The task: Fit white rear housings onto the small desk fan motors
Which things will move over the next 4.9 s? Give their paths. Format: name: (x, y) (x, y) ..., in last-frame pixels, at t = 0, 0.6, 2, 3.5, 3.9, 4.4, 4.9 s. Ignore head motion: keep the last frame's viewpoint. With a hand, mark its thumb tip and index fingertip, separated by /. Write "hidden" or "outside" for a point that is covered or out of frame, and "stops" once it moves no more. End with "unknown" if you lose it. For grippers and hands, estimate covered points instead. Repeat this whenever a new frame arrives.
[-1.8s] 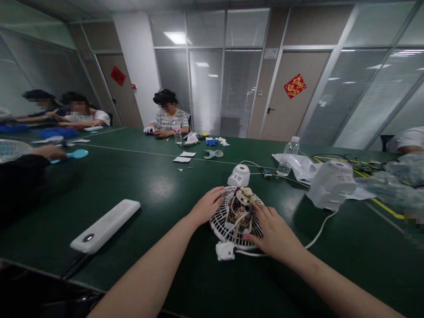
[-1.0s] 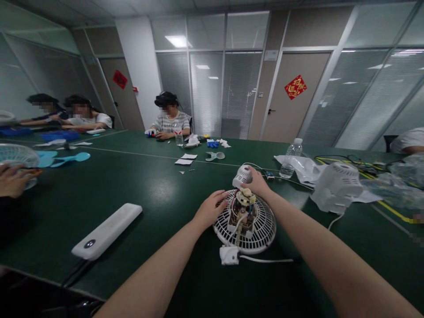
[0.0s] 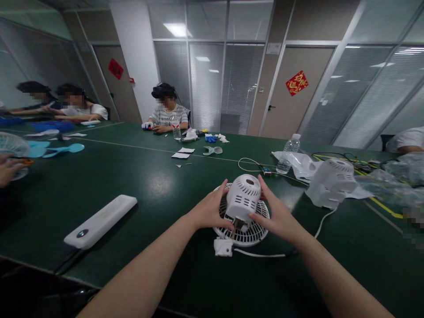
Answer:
left hand: (233, 228)/(227, 179) (237, 221)/(233, 180) (237, 215)/(232, 185) (238, 214)/(235, 187) stops
right hand: (251, 212)/(261, 176) (248, 216)/(254, 183) (250, 220)/(259, 183) stops

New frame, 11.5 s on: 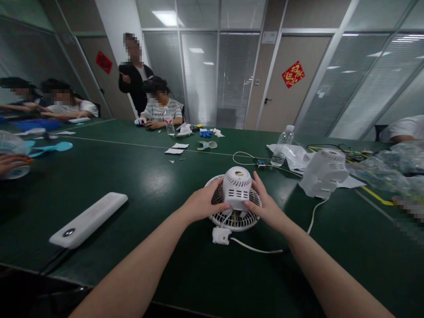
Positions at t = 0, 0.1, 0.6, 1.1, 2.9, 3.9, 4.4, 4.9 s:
white fan grille with motor and cord: (233, 205) (233, 205) (233, 205) (233, 205) hidden (396, 254) stops
white vented rear housing: (237, 188) (237, 188) (236, 187) (237, 188) hidden (388, 154) hidden hidden
left hand: (229, 206)/(225, 179) (229, 206)/(225, 177) (230, 203)/(224, 172) (218, 189)/(210, 167) (201, 177)/(198, 166) stops

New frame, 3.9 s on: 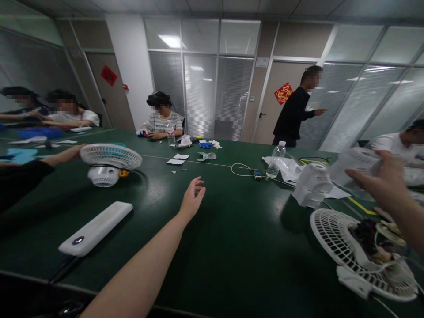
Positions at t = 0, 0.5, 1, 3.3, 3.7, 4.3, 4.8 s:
white fan grille with motor and cord: (364, 254) (364, 254) (364, 254) hidden (223, 220) (224, 215) (227, 215)
white vented rear housing: (356, 170) hidden hidden (233, 155) stops
stack of white rear housings: (311, 185) (311, 185) hidden (231, 170) stops
left hand: (204, 187)/(201, 177) (204, 187)/(201, 176) (204, 187)/(201, 176) (216, 200)/(216, 185) (215, 199)/(217, 190) (208, 191)/(209, 190) (211, 194)/(211, 188)

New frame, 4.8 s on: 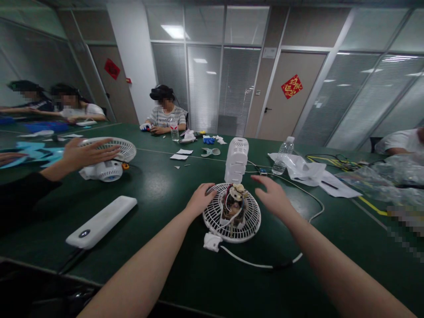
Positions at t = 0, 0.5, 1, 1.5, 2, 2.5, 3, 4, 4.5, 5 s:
white vented rear housing: (238, 149) (237, 150) (243, 142) (245, 185) (244, 199) (241, 199) stops
left hand: (215, 190)/(215, 185) (216, 192)/(217, 185) (216, 192)/(217, 185) (215, 191)/(217, 186) (225, 197)/(225, 181) (233, 212)/(223, 179) (233, 219)/(224, 180) (232, 223)/(225, 177) stops
right hand: (255, 187)/(250, 176) (233, 157)/(245, 136) (240, 149)/(256, 131) (243, 201)/(259, 172) (236, 216)/(255, 182) (236, 220)/(253, 186) (235, 220)/(253, 186) (240, 214)/(249, 186) (247, 219)/(249, 186) (247, 220)/(249, 186)

